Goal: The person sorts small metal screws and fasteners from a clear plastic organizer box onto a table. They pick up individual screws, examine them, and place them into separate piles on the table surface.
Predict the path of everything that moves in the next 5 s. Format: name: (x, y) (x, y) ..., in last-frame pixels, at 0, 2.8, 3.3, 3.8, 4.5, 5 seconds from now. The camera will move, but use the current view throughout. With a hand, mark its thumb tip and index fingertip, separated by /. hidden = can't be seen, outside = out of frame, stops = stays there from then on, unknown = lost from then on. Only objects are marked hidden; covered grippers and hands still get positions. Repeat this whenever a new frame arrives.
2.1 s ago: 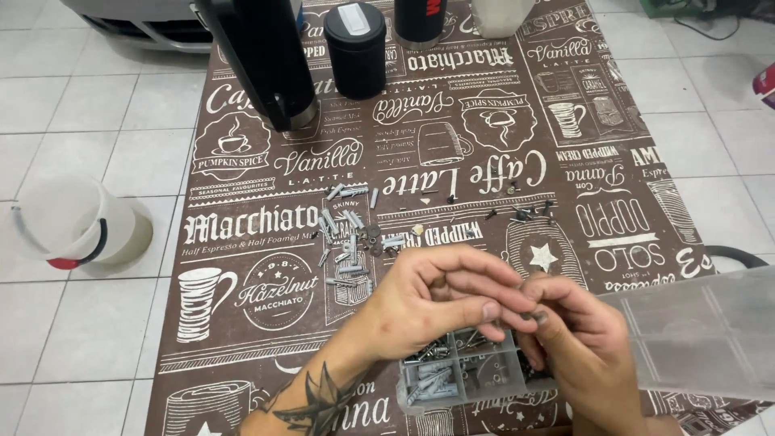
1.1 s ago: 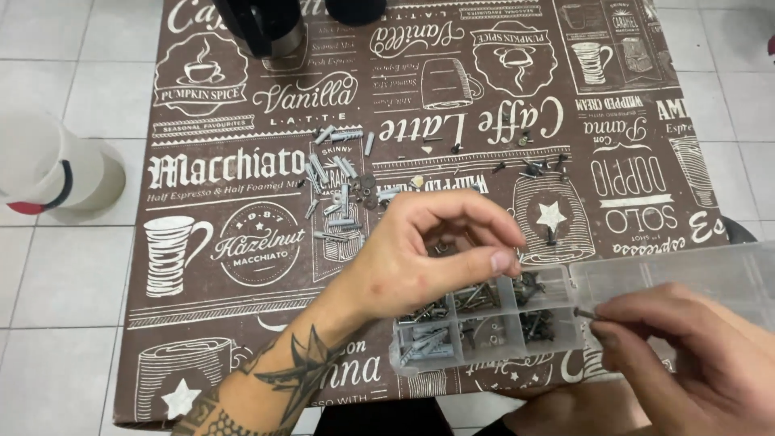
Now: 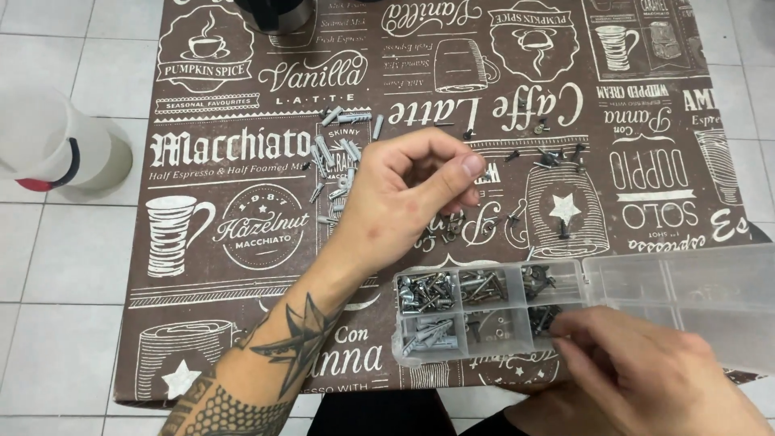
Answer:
left hand: (478, 169)/(481, 174) (438, 174)/(472, 174) (448, 180)/(476, 152) (548, 234)/(560, 201) (574, 286)/(600, 243) (584, 294)/(597, 263)

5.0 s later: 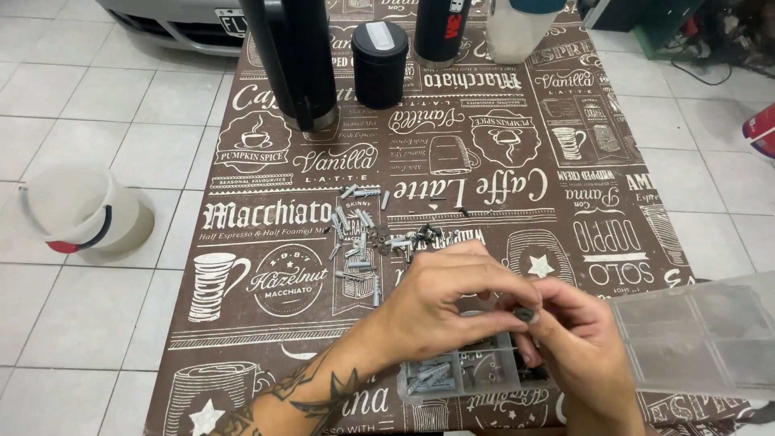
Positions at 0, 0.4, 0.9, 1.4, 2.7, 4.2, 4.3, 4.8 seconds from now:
dark screw with wide round head: (524, 314) (523, 314) (545, 338) hidden hidden hidden hidden hidden
small dark screw: hidden hidden hidden hidden (504, 292) (540, 330) (545, 342) hidden
left hand: (532, 326)/(537, 302) (530, 329)/(537, 296) (522, 320)/(527, 285) (480, 269)/(479, 253) (497, 296)/(503, 290) (498, 303)/(511, 299) (495, 285)/(507, 282) (447, 267)/(465, 253)
right hand: (528, 311)/(509, 301) (525, 317)/(494, 302) (558, 351)/(554, 336) (528, 381)/(530, 372) (508, 293)/(513, 274) (543, 326)/(550, 331) (550, 342)/(550, 344) (547, 368)/(547, 344)

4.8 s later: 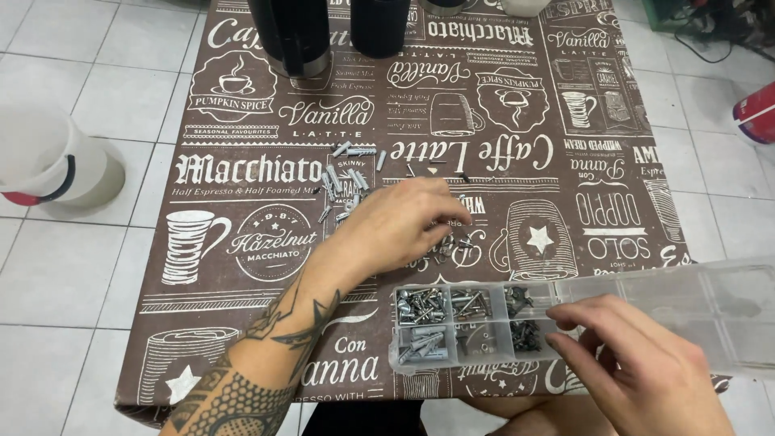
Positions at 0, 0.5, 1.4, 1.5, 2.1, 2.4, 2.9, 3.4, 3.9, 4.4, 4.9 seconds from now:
thin silver screw: hidden hidden (503, 247) (504, 251) (518, 267) (525, 275) (595, 312) (565, 323) (532, 317) hidden hidden
left hand: (448, 234)/(468, 220) (457, 248)/(462, 247) (498, 256)/(501, 252) (499, 258)/(503, 252) (515, 270)/(514, 263) (517, 275)/(522, 265) (503, 264)/(511, 249) (506, 247)/(518, 236) (498, 237)/(510, 229) (494, 232)/(503, 222) (510, 284)/(519, 274)
right hand: (550, 342)/(551, 318) (531, 332)/(529, 304) (509, 252)/(512, 241) (509, 254)/(510, 241) (525, 268)/(520, 258) (537, 281)/(530, 272) (598, 309)/(587, 314) (579, 313)/(573, 342) (534, 317)/(543, 314) (434, 321)/(429, 313) (502, 288)/(505, 259)

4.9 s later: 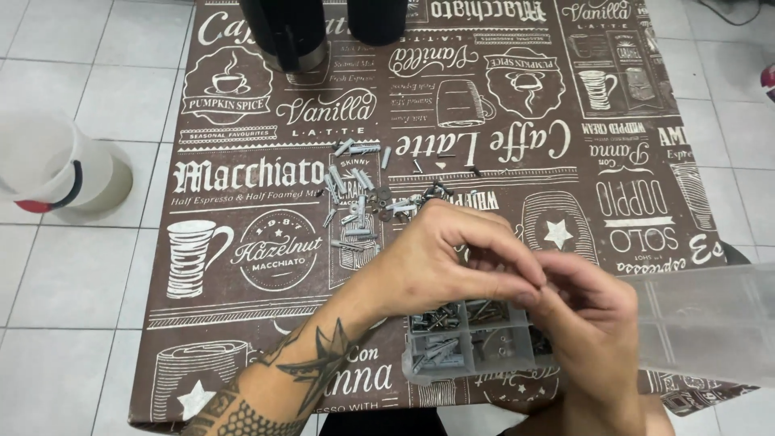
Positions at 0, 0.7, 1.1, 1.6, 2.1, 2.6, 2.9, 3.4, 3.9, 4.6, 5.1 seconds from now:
dark brass-headed screw: hidden hidden hidden hidden hidden hidden (524, 257) (535, 261) (550, 276) (544, 287) (552, 301)
left hand: (529, 294)/(539, 283) (530, 297)/(535, 281) (459, 199)/(466, 195) (407, 198)/(443, 181) (428, 220)/(440, 210) (486, 225)/(502, 219) (504, 255)/(519, 250) (476, 208)/(499, 209) (535, 279)/(550, 260) (535, 286)/(539, 286) (543, 309)/(536, 312)
right hand: (518, 291)/(521, 260) (523, 303)/(534, 284) (508, 315)/(501, 300) (511, 307)/(507, 287) (505, 303)/(503, 286) (507, 269)/(513, 247) (514, 262)/(521, 242) (540, 271)/(534, 253) (554, 275)/(562, 267) (550, 282)/(559, 265) (558, 299)/(555, 291)

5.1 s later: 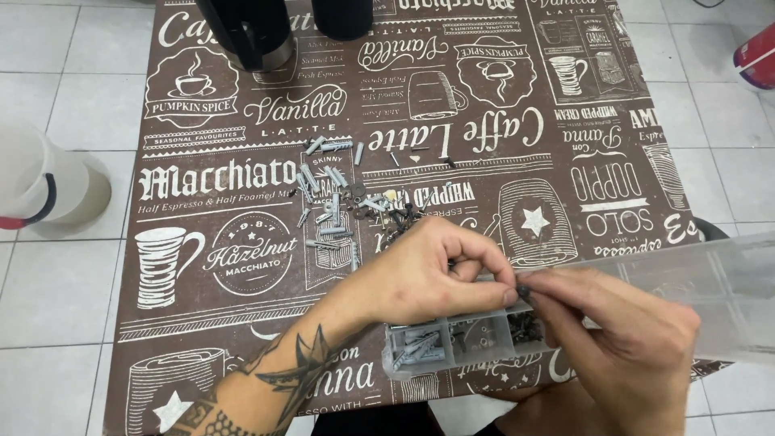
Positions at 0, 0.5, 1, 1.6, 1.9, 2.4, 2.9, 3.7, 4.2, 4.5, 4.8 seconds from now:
dark brass-headed screw: (523, 292) (582, 342) (608, 347) (643, 355) (686, 358) (690, 370) (688, 370) (669, 364) (624, 362) (590, 352) (481, 243)
left hand: (513, 300)/(508, 303) (507, 275)/(502, 282) (504, 276)/(498, 285) (523, 296)/(528, 304) (499, 313)/(480, 332) (541, 287)/(544, 288) (507, 294)/(508, 300) (541, 323)/(540, 330) (545, 304)/(547, 302) (509, 215)/(528, 219) (480, 182)/(532, 203)
right hand: (530, 289)/(526, 281) (599, 354)/(592, 346) (588, 351)/(582, 337) (641, 338)/(664, 342) (683, 363)/(702, 368) (698, 401)/(674, 375) (693, 397)/(693, 368) (668, 386)/(670, 375) (630, 362)/(634, 347) (607, 360)/(602, 348) (565, 334)/(555, 312)

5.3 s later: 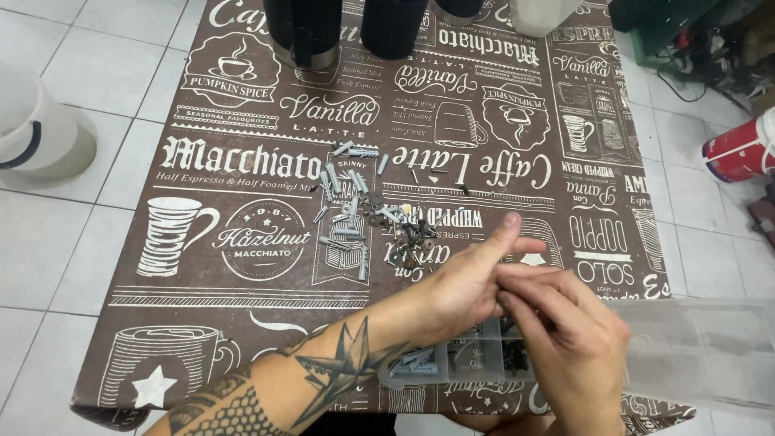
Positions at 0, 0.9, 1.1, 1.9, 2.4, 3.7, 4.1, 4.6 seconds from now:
short gray metal screw: hidden hidden (559, 296) (563, 309) (523, 285) hidden hidden hidden
left hand: (513, 216)/(553, 249) (546, 294)/(559, 282) (553, 291)/(562, 292) (546, 290)/(556, 303) (524, 224)/(554, 248) (485, 190)/(519, 185) (489, 181)/(532, 196) (519, 218)/(554, 201)
right hand: (501, 294)/(503, 273) (553, 302)/(563, 287) (547, 309)/(577, 287) (636, 345)/(657, 336) (527, 293)/(534, 274) (491, 305)/(493, 290) (488, 283)/(495, 267) (510, 283)/(506, 284)

